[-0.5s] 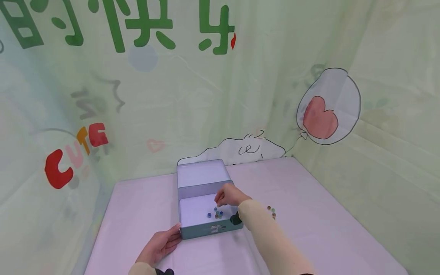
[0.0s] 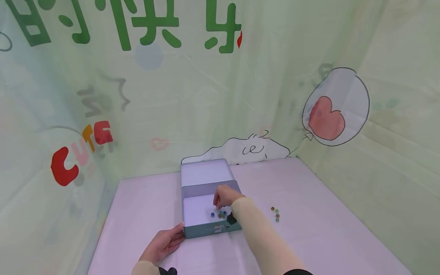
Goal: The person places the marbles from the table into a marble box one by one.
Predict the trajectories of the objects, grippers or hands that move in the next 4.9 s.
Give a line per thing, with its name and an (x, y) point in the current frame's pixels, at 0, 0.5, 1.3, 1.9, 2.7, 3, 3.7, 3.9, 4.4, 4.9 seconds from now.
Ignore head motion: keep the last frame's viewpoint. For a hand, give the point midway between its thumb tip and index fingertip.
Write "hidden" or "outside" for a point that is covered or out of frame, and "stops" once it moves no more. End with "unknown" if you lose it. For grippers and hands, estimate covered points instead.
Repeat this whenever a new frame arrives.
light green glass marble: (277, 211) (277, 211) (277, 211) (277, 211) (277, 211) (278, 211) (279, 209) (279, 203) (258, 195) (230, 197)
right hand: (226, 207) (225, 207) (232, 193) (281, 188) (289, 207) (287, 209) (288, 207) (288, 201) (267, 193) (240, 196)

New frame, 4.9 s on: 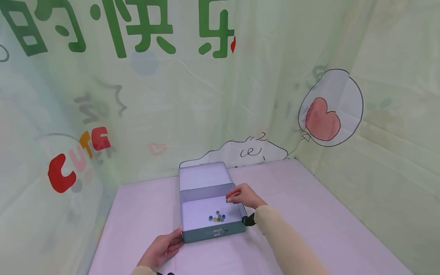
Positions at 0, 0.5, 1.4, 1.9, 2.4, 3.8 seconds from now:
light green glass marble: (228, 200) (223, 208) (221, 210) stops
right hand: (238, 199) (233, 207) (230, 207) (238, 194) (281, 192) (285, 216)

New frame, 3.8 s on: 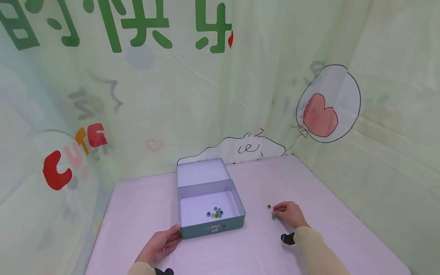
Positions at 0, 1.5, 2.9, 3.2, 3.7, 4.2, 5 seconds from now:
reddish-brown glass marble: (274, 212) (230, 194) (211, 207) (213, 211) stops
right hand: (283, 212) (240, 191) (218, 204) (219, 197) (265, 181) (284, 207) (283, 217)

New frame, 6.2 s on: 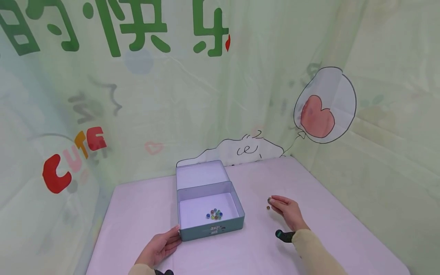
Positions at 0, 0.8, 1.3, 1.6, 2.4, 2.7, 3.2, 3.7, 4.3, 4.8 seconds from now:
pale teal glass marble: (269, 200) (222, 196) (208, 204) (205, 209) (203, 209) (203, 210) (203, 218) stops
right hand: (279, 198) (233, 194) (218, 202) (214, 208) (212, 208) (212, 208) (212, 208) (219, 196) (273, 186) (280, 197)

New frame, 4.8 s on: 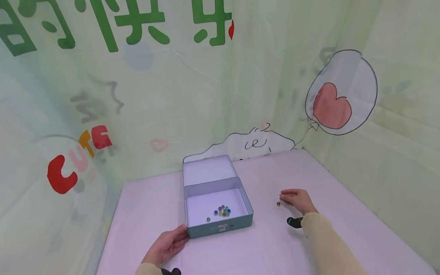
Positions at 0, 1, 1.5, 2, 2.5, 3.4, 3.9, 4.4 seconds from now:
dark amber glass marble: (278, 203) (277, 203) (277, 201) (266, 192) (239, 189) (217, 203) (214, 204) (215, 209)
right hand: (290, 194) (285, 204) (285, 201) (275, 190) (249, 187) (224, 202) (221, 203) (223, 199)

